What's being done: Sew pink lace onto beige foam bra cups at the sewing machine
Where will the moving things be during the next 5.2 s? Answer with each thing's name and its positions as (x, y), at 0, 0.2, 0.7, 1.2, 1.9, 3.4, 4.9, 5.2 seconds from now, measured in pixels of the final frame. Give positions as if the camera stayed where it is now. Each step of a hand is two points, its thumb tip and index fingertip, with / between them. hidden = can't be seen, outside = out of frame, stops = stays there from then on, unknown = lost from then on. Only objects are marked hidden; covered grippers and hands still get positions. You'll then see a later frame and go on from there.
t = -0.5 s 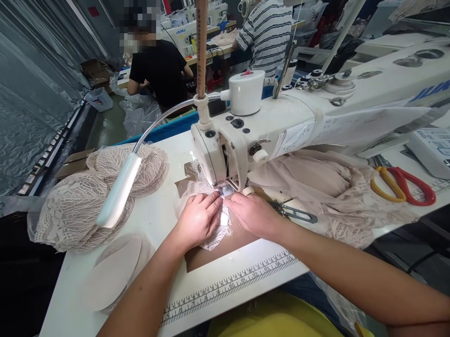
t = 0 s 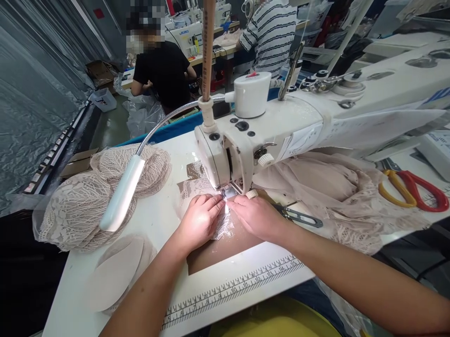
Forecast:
pink lace and foam bra cup: (204, 201) (200, 192) (196, 193) (197, 194) (198, 193) (195, 194) (197, 192) (194, 207)
left hand: (216, 214)/(226, 203) (218, 211)/(225, 201) (215, 215)/(219, 207) (217, 205)/(212, 215) (217, 202)/(210, 211) (216, 212)/(218, 214) (216, 208)/(219, 199) (208, 213)/(205, 223)
right hand: (236, 209)/(228, 206) (237, 210)/(228, 206) (236, 212)/(227, 210) (236, 214)/(226, 214) (232, 214)/(226, 215) (236, 209)/(231, 207) (237, 212)/(227, 209) (237, 212)/(230, 212)

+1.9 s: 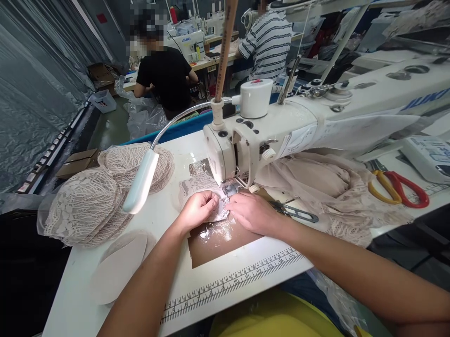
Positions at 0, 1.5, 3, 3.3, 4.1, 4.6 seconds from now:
pink lace and foam bra cup: (202, 190) (198, 192) (201, 189) (198, 203) (224, 258) (219, 254)
left hand: (220, 198)/(213, 207) (219, 208)/(221, 210) (219, 204)/(221, 196) (212, 208)/(209, 217) (224, 248)/(223, 228) (210, 233)/(209, 239)
right hand: (234, 210)/(227, 211) (237, 206)/(232, 204) (238, 208)/(228, 206) (239, 208)/(232, 208) (234, 236)/(242, 248) (243, 242)/(238, 245)

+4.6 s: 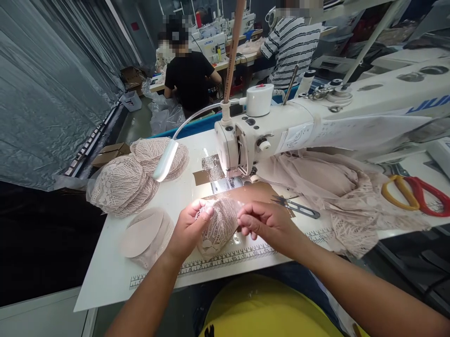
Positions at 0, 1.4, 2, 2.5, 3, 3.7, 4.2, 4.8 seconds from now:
pink lace and foam bra cup: (219, 226) (232, 240) (232, 240) (234, 241) (231, 238) (230, 241) (224, 236) (224, 237)
black thread snips: (297, 208) (297, 208) (297, 208) (297, 208) (297, 208) (297, 208) (282, 201) (262, 210)
left hand: (214, 209)/(213, 215) (227, 216)/(227, 217) (227, 211)/(228, 216) (245, 232)/(231, 221) (229, 214)/(233, 220) (228, 216)/(230, 224) (224, 211)/(223, 222) (223, 210)/(221, 221)
right hand: (240, 216)/(237, 222) (241, 207)/(243, 217) (234, 215)/(233, 218) (232, 217)/(233, 225) (235, 212)/(238, 220) (236, 211)/(236, 217) (292, 206)/(279, 199) (267, 213)/(252, 201)

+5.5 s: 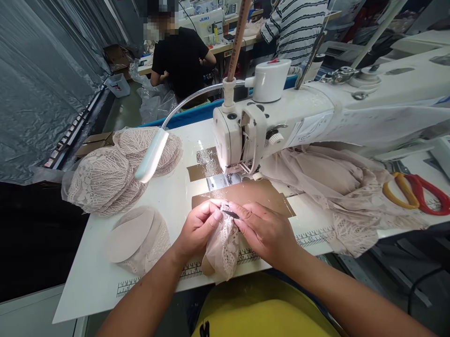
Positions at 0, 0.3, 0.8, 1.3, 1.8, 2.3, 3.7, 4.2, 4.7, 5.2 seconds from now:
black thread snips: (233, 214) (232, 215) (230, 213) (227, 212) (245, 212) (248, 209) (227, 208) (247, 211) (244, 217) (245, 216)
left hand: (220, 213)/(219, 223) (220, 212)/(218, 223) (220, 213)/(219, 223) (224, 215)/(221, 227) (225, 217)/(227, 227) (221, 213)/(223, 224) (219, 210)/(222, 221) (220, 215)/(223, 225) (223, 218)/(224, 220) (205, 201)/(212, 209)
right hand: (242, 218)/(230, 203) (241, 218)/(230, 203) (241, 218)/(229, 202) (238, 217)/(226, 201) (232, 212)/(239, 220) (236, 208)/(243, 216) (239, 216)/(229, 204) (231, 217)/(236, 216) (230, 219)/(248, 227) (232, 221)/(242, 229)

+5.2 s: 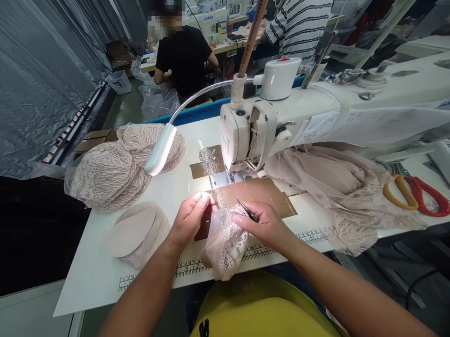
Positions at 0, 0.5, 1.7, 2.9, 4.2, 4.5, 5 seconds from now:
pink lace and foam bra cup: (226, 242) (231, 237) (231, 233) (228, 207) (216, 187) (211, 178) (211, 177)
black thread snips: (249, 213) (259, 208) (285, 190) stops
left hand: (209, 197)/(216, 205) (225, 215)/(221, 224) (224, 203)/(219, 214) (227, 201)/(233, 189) (225, 193)/(233, 181) (229, 199)/(235, 189) (229, 198)/(238, 192)
right hand: (236, 218)/(246, 226) (249, 210)/(240, 207) (268, 245)/(276, 247) (246, 193)/(237, 191) stops

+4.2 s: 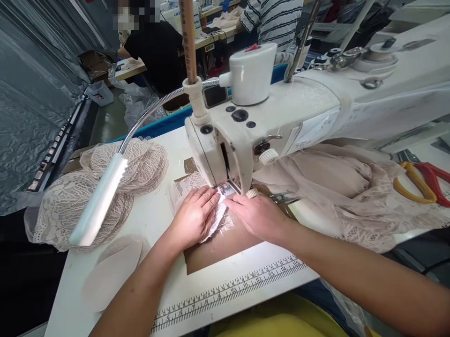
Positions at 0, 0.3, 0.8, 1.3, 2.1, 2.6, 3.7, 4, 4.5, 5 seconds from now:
pink lace and foam bra cup: (204, 206) (198, 196) (197, 196) (196, 194) (197, 196) (196, 195) (193, 195) (193, 194) stops
left hand: (215, 211)/(222, 195) (220, 220)/(226, 205) (220, 219)/(229, 209) (220, 219)/(226, 206) (213, 209)/(211, 220) (220, 218)/(226, 211) (223, 218)/(226, 201) (221, 219)/(224, 206) stops
right hand: (239, 206)/(228, 204) (240, 206)/(231, 206) (237, 208)/(229, 207) (239, 208)/(229, 207) (237, 215)/(228, 217) (237, 219)/(229, 222) (237, 205)/(228, 200) (239, 204)/(230, 201) (238, 210)/(229, 209) (240, 205)/(229, 201)

